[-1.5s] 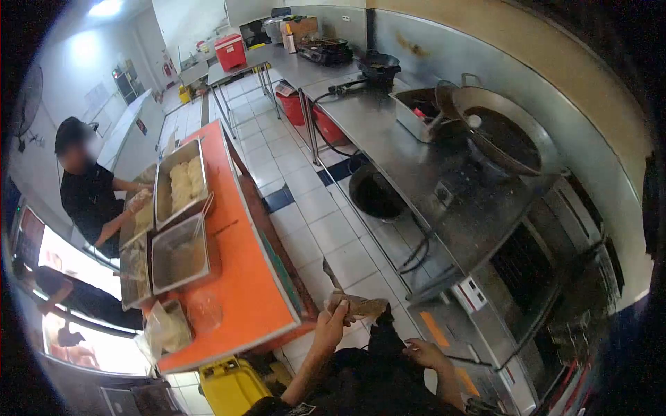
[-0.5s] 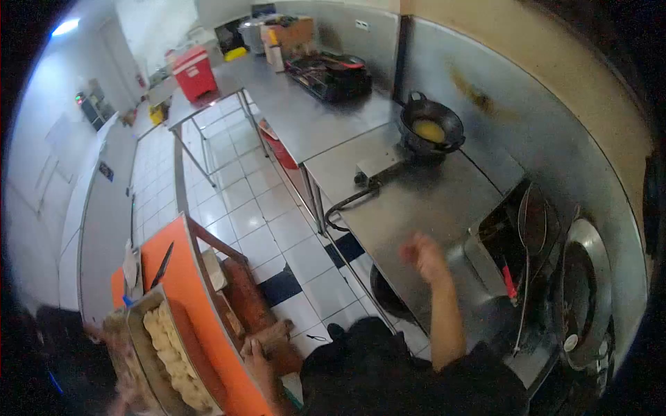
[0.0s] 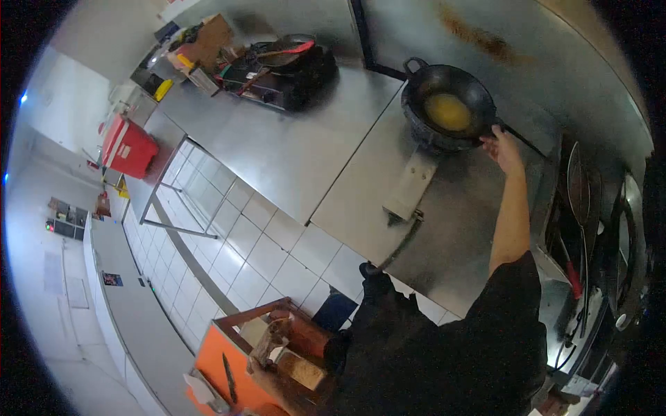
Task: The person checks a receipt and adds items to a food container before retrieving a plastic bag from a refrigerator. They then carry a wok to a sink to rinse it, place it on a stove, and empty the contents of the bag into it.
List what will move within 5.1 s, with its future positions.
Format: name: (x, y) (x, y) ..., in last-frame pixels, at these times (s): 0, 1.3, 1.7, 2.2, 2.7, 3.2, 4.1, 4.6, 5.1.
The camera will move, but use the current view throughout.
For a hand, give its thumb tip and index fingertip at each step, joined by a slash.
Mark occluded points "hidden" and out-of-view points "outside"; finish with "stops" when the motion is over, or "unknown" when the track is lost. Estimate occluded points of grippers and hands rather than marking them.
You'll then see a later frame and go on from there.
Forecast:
clear plastic bag of brown food: (271, 341) (150, 265) (137, 284) (122, 285) (107, 253) (105, 230) (112, 181) (122, 174) (120, 157)
small black two-handled wok: (448, 103) (176, 207) (141, 236) (122, 236) (119, 208) (117, 182) (122, 131) (129, 110) (138, 104)
left hand: (247, 357)/(256, 354) (142, 275)/(147, 274) (132, 292)/(136, 291) (119, 290)/(122, 289) (102, 258)/(106, 258) (102, 233)/(104, 233) (109, 182)/(111, 183) (119, 176)/(121, 176) (118, 159)/(119, 158)
right hand: (496, 124)/(494, 127) (185, 194)/(187, 194) (141, 213)/(144, 214) (120, 225)/(123, 224) (117, 206)/(120, 204) (115, 182)/(117, 181) (120, 134)/(122, 132) (127, 113)/(129, 111) (136, 100)/(137, 98)

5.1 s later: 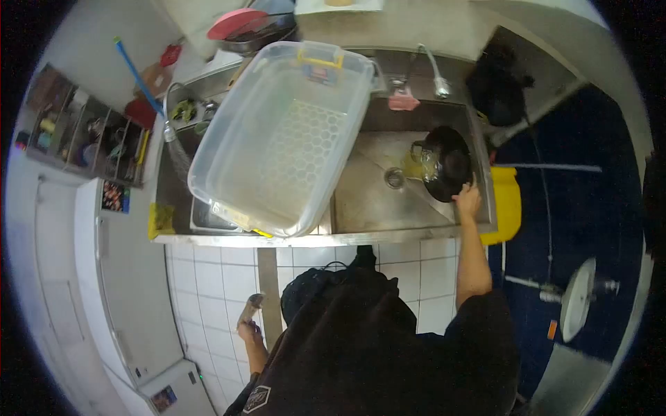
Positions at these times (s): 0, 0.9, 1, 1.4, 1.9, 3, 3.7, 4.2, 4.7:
clear plastic bag of brown food: (251, 309) (288, 336) (286, 330) (283, 324) (288, 331) (285, 326) (262, 290) (284, 325) (307, 357)
small black two-handled wok: (445, 163) (422, 193) (421, 194) (433, 180) (431, 177) (428, 171) (434, 195) (397, 387) outside
left hand: (243, 316)/(246, 315) (280, 345)/(284, 344) (277, 339)/(281, 339) (271, 333)/(277, 331) (278, 339)/(284, 335) (273, 331)/(281, 331) (252, 290)/(259, 294) (282, 260)/(281, 266) (312, 365)/(308, 363)
right hand: (466, 182)/(474, 171) (449, 192)/(439, 180) (449, 193)/(439, 181) (458, 198)/(447, 182) (462, 185)/(450, 166) (468, 205)/(466, 199) (436, 253)/(441, 246) (346, 406)/(356, 402) outside

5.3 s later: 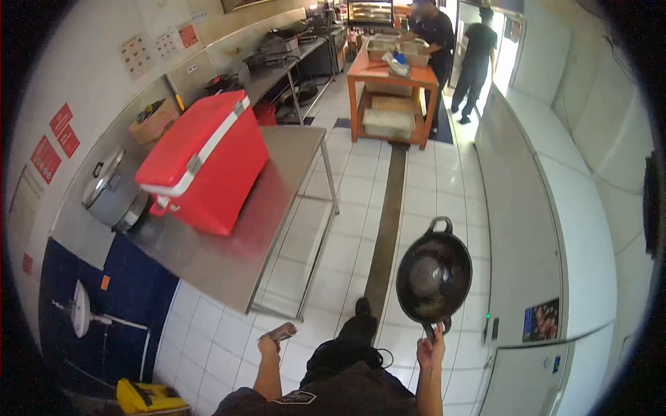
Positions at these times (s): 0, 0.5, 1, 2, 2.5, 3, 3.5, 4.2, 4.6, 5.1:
clear plastic bag of brown food: (280, 333) (361, 162) (337, 84) (286, 58) (271, 54) (271, 47) (273, 47) (266, 68) stops
small black two-handled wok: (434, 277) (457, 194) (392, 85) (311, 55) (271, 40) (251, 58) stops
left hand: (267, 329)/(273, 329) (350, 169)/(355, 176) (327, 95)/(332, 100) (278, 66)/(280, 68) (266, 61)/(269, 64) (270, 50)/(270, 54) (271, 49)/(272, 52) (271, 75)/(275, 77) stops
right hand: (438, 327)/(439, 319) (463, 221)/(465, 220) (411, 97)/(410, 98) (326, 50)/(325, 53) (285, 35)/(284, 37) (262, 48)/(263, 49) (263, 49)/(264, 52) (284, 60)/(284, 61) stops

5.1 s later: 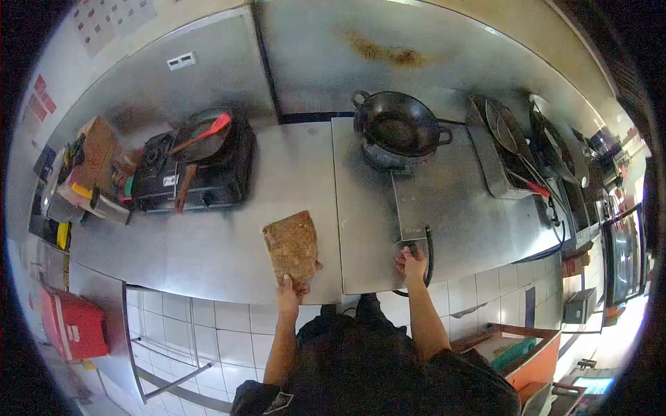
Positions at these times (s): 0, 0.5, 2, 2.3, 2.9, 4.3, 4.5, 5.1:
black kitchen knife: outside outside outside outside outside (258, 287) (233, 294) (262, 256)
left hand: (285, 272)/(295, 276) (285, 272)/(297, 279) (303, 270)/(305, 270) (359, 277)/(354, 275) (413, 313)/(400, 306) (252, 319)/(248, 324) (244, 327)/(243, 331) (283, 281)/(280, 287)
right hand: (406, 244)/(406, 248) (414, 246)/(412, 245) (406, 327)/(393, 338) (430, 384)/(425, 382) outside (308, 232)/(315, 223) (301, 205)/(315, 202) (321, 262)/(328, 260)

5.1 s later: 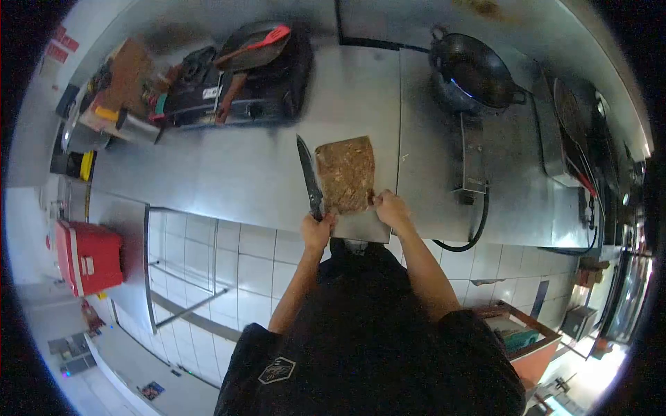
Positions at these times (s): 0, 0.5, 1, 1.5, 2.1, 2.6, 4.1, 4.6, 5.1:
clear plastic bag of brown food: (346, 175) (359, 213) (347, 217) (359, 197) (355, 187) (348, 185) (363, 198) (377, 196) (387, 206)
black kitchen knife: (310, 179) (288, 145) (277, 142) (349, 128) (324, 132) (319, 210) (346, 189) (324, 173) (311, 157)
left hand: (331, 210)/(326, 216) (323, 186)/(315, 188) (313, 192)/(302, 197) (344, 177)/(333, 179) (320, 179)/(310, 176) (296, 247)/(286, 238) (327, 220)/(311, 213) (314, 196)/(301, 192) (302, 176)/(293, 176)
right hand: (375, 195)/(382, 194) (398, 188)/(397, 182) (360, 203)/(363, 199) (356, 181)/(363, 178) (377, 168)/(378, 167) (364, 162)/(361, 155) (368, 195)/(359, 190) (393, 199)/(386, 187) (413, 190)/(414, 185)

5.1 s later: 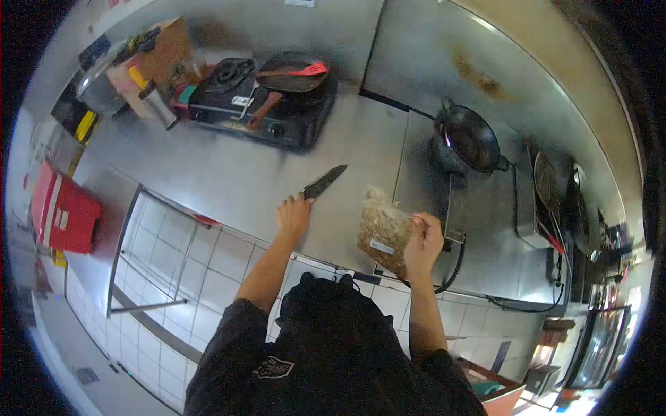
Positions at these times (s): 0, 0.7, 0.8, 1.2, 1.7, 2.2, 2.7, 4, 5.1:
clear plastic bag of brown food: (386, 233) (373, 226) (376, 226) (372, 224) (376, 222) (372, 223) (402, 194) (496, 130) (494, 132)
left hand: (310, 199)/(300, 197) (368, 194)/(370, 197) (371, 196)/(372, 200) (363, 190)/(366, 195) (359, 186)/(363, 191) (359, 189)/(360, 192) (350, 203)/(361, 203) (504, 118)/(503, 114) (485, 122)/(479, 117)
right hand: (415, 216)/(417, 214) (394, 220)/(396, 215) (389, 225)/(393, 215) (398, 236)/(400, 230) (438, 251)/(435, 250) (382, 234)/(390, 221) (429, 204)/(422, 200) (519, 192)/(510, 190) (505, 124)/(503, 121)

